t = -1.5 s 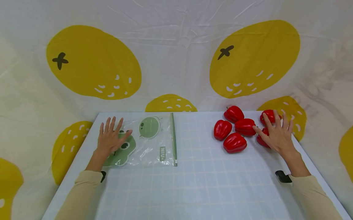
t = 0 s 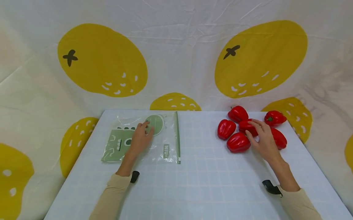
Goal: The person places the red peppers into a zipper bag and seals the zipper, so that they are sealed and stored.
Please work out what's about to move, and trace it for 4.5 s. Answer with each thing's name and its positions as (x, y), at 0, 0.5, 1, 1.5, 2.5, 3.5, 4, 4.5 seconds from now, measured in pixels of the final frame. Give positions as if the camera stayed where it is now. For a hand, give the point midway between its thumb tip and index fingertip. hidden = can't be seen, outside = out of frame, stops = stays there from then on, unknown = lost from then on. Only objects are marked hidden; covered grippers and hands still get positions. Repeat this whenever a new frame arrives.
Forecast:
red bell pepper: (238, 142) (238, 142) (238, 142) (237, 143) (231, 144) (211, 139) (203, 135) (193, 131)
left hand: (150, 126) (167, 127) (177, 131) (176, 135) (174, 138) (175, 137) (175, 138) (176, 141)
right hand: (249, 130) (238, 138) (233, 146) (235, 148) (233, 146) (215, 139) (207, 133) (197, 129)

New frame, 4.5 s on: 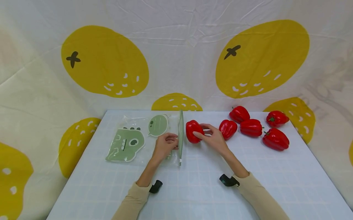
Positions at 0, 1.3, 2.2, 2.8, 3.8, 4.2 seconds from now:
clear zipper bag with green dinosaur print: (147, 139) (151, 139) (154, 135) (151, 138) stops
red bell pepper: (194, 131) (187, 129) (185, 129) (182, 130) (177, 129) (174, 129)
right hand: (198, 129) (189, 127) (187, 127) (186, 127) (182, 128) (181, 128)

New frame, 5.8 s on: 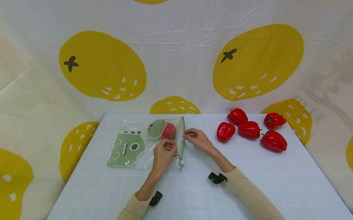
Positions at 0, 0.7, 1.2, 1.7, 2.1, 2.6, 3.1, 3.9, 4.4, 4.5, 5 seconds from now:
red bell pepper: (226, 131) (226, 131) (226, 131) (225, 131) (225, 131) (225, 132) (223, 131) (211, 127) (200, 126) (198, 126) (189, 128)
right hand: (183, 135) (200, 132) (216, 127) (226, 126) (229, 128) (229, 129) (227, 128) (214, 124) (204, 124) (202, 124) (192, 125)

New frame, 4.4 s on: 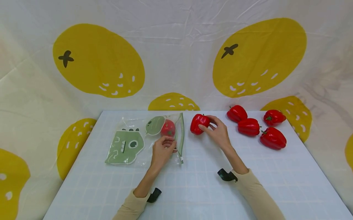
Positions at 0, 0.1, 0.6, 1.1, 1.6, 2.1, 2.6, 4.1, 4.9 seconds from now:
red bell pepper: (168, 128) (168, 128) (168, 128) (168, 128) (164, 128) (161, 128) (157, 128) (151, 129) (151, 129)
red bell pepper: (200, 124) (198, 124) (189, 126) (184, 128) (181, 128) (176, 129) (173, 128) (167, 127) (167, 128)
right hand: (203, 121) (201, 121) (192, 123) (185, 125) (183, 126) (180, 125) (178, 127) (178, 128) (192, 130)

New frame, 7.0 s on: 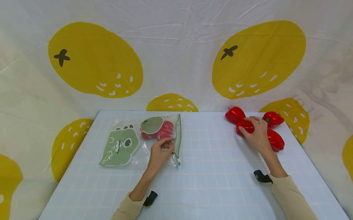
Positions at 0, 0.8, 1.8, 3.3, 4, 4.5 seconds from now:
red bell pepper: (246, 128) (246, 128) (241, 129) (215, 124) (201, 123) (191, 125)
right hand: (244, 126) (248, 129) (244, 129) (218, 123) (204, 122) (194, 123)

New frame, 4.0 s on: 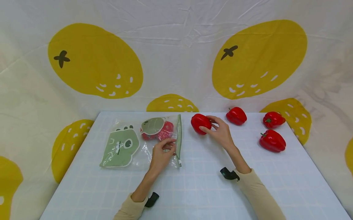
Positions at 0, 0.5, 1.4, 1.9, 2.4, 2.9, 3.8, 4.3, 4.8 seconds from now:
red bell pepper: (149, 131) (149, 131) (149, 131) (147, 132) (143, 131) (141, 130) (136, 131) stops
red bell pepper: (165, 130) (165, 130) (165, 130) (163, 130) (159, 130) (157, 130) (152, 131) stops
red bell pepper: (201, 123) (191, 125) (184, 128) (180, 128) (174, 129) (171, 129) (168, 130) (166, 131) (165, 132)
right hand: (204, 122) (195, 124) (185, 126) (182, 127) (180, 129) (178, 129) (175, 130) (176, 134) (178, 133)

